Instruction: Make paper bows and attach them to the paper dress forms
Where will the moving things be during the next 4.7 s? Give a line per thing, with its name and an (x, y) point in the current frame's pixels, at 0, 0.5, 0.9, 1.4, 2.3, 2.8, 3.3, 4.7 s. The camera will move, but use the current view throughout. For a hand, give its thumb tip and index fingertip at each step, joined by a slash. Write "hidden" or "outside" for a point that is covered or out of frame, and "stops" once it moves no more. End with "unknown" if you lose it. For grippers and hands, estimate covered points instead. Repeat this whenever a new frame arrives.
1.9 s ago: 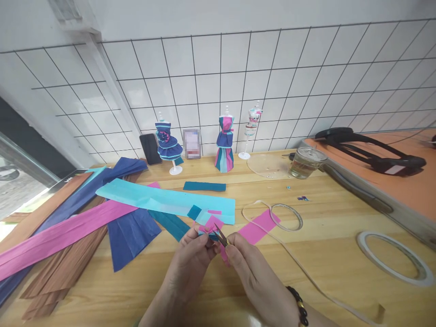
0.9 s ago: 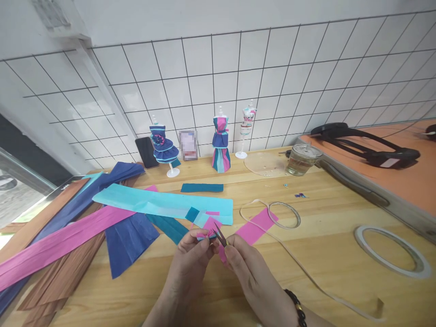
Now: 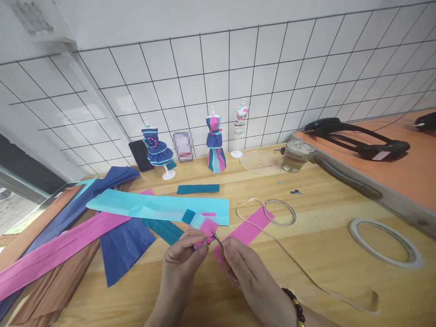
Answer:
black thread snips: (219, 242) (219, 239) (221, 239) (231, 229) (230, 234) (248, 210) (307, 215) (298, 216)
small pink and teal paper bow: (202, 243) (204, 244) (206, 242) (211, 242) (220, 240) (205, 240) (209, 242) (220, 246)
left hand: (208, 247)/(203, 241) (209, 248)/(205, 241) (207, 246)/(202, 241) (212, 241)/(210, 240) (222, 250)/(218, 244) (207, 235)/(207, 241) (211, 238)/(209, 243) (227, 250)/(226, 252)
right hand: (225, 245)/(227, 268) (225, 244)/(231, 269) (228, 238)/(231, 265) (230, 232)/(225, 243) (218, 242)/(227, 257) (254, 219)/(248, 212) (310, 223)/(317, 229) (227, 245)/(220, 236)

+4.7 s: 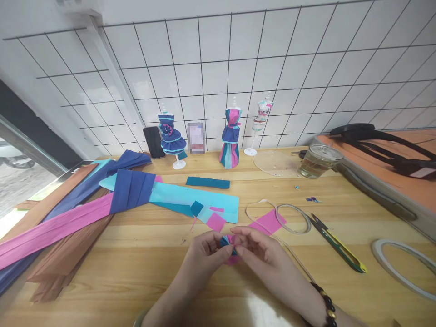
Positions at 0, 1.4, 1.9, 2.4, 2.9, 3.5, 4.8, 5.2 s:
left hand: (238, 248)/(235, 250) (238, 251)/(235, 253) (233, 245)/(232, 246) (236, 250)/(235, 245) (234, 259)/(233, 232) (229, 255)/(229, 226) (231, 245)/(221, 217) (231, 245)/(219, 215)
right hand: (238, 243)/(230, 233) (240, 242)/(241, 253) (232, 246)/(232, 244) (236, 242)/(236, 233) (239, 240)/(237, 233) (241, 238)/(238, 229) (231, 245)/(232, 226) (232, 243)/(230, 229)

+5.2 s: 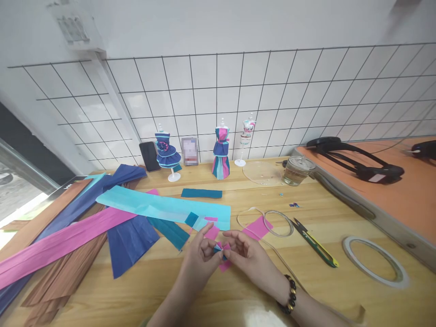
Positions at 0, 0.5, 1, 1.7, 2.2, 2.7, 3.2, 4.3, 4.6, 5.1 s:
small pink and teal paper bow: (222, 251) (221, 249) (223, 247) (237, 236) (238, 234) (239, 232) (276, 205) (264, 205) (262, 206) (273, 190)
dress form with long pink, teal and blue paper dress: (221, 152) (221, 152) (221, 152) (221, 152) (221, 152) (225, 149) (236, 204) (250, 237) stops
left hand: (224, 251)/(212, 225) (225, 253)/(214, 225) (224, 254)/(213, 226) (222, 233)/(220, 210) (226, 121)/(221, 118) (229, 112)/(226, 120) (254, 126)/(244, 141) (262, 151)/(252, 168) (262, 153)/(252, 171) (270, 157)/(261, 173)
right hand: (224, 248)/(223, 237) (226, 244)/(224, 233) (227, 244)/(226, 230) (239, 234)/(237, 223) unknown

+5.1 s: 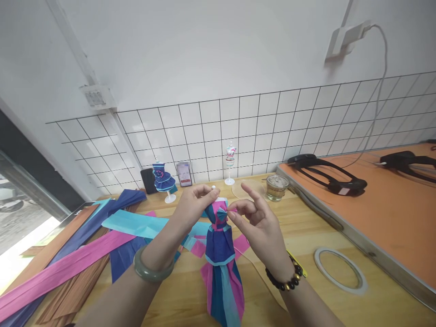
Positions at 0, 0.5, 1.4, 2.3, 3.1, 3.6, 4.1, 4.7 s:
right hand: (232, 212)/(243, 185) (232, 217)/(240, 189) (229, 221)/(236, 192) (230, 222)/(234, 195) (230, 222)/(236, 194) (228, 219)/(234, 192) (226, 218)/(231, 195) (226, 218)/(233, 191)

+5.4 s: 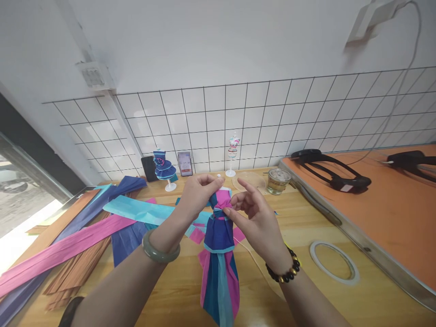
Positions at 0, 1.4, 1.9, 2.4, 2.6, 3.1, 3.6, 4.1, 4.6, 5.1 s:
small pink and teal paper bow: (221, 210) (219, 207) (215, 206) (213, 207) (212, 206) (211, 192) (222, 176) (225, 175) stops
dress form with long pink, teal and blue paper dress: (219, 243) (219, 239) (217, 236) (215, 236) (214, 236) (214, 217) (221, 186) stops
left hand: (225, 179)/(221, 190) (223, 177)/(218, 189) (216, 174)/(213, 188) (214, 175)/(211, 187) (214, 174)/(211, 187) (212, 166)/(211, 175) (222, 157)/(223, 161) (225, 163)/(227, 158) (223, 173)/(228, 155) (223, 173)/(228, 156)
right hand: (228, 208)/(238, 179) (229, 214)/(218, 207) (226, 217)/(217, 204) (223, 219)/(215, 204) (220, 219)/(214, 205) (223, 206)/(212, 193) (236, 191)/(222, 177) (234, 190)/(225, 175) (232, 189)/(226, 174) (229, 186)/(228, 171)

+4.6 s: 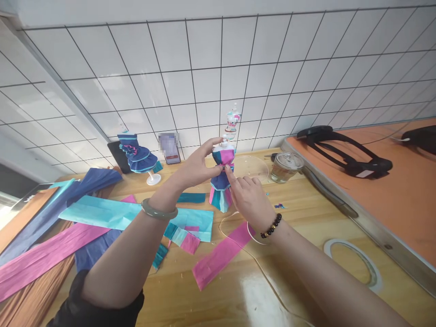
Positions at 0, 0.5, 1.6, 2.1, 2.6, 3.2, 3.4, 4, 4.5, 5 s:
right hand: (234, 187)/(226, 167) (233, 187)/(230, 164) (230, 169)/(238, 156) (230, 168)/(237, 153) (237, 169)/(241, 153) (241, 165)/(245, 148) (239, 165)/(244, 146) (239, 163)/(243, 146) (238, 162)/(244, 144) (245, 160)/(252, 147)

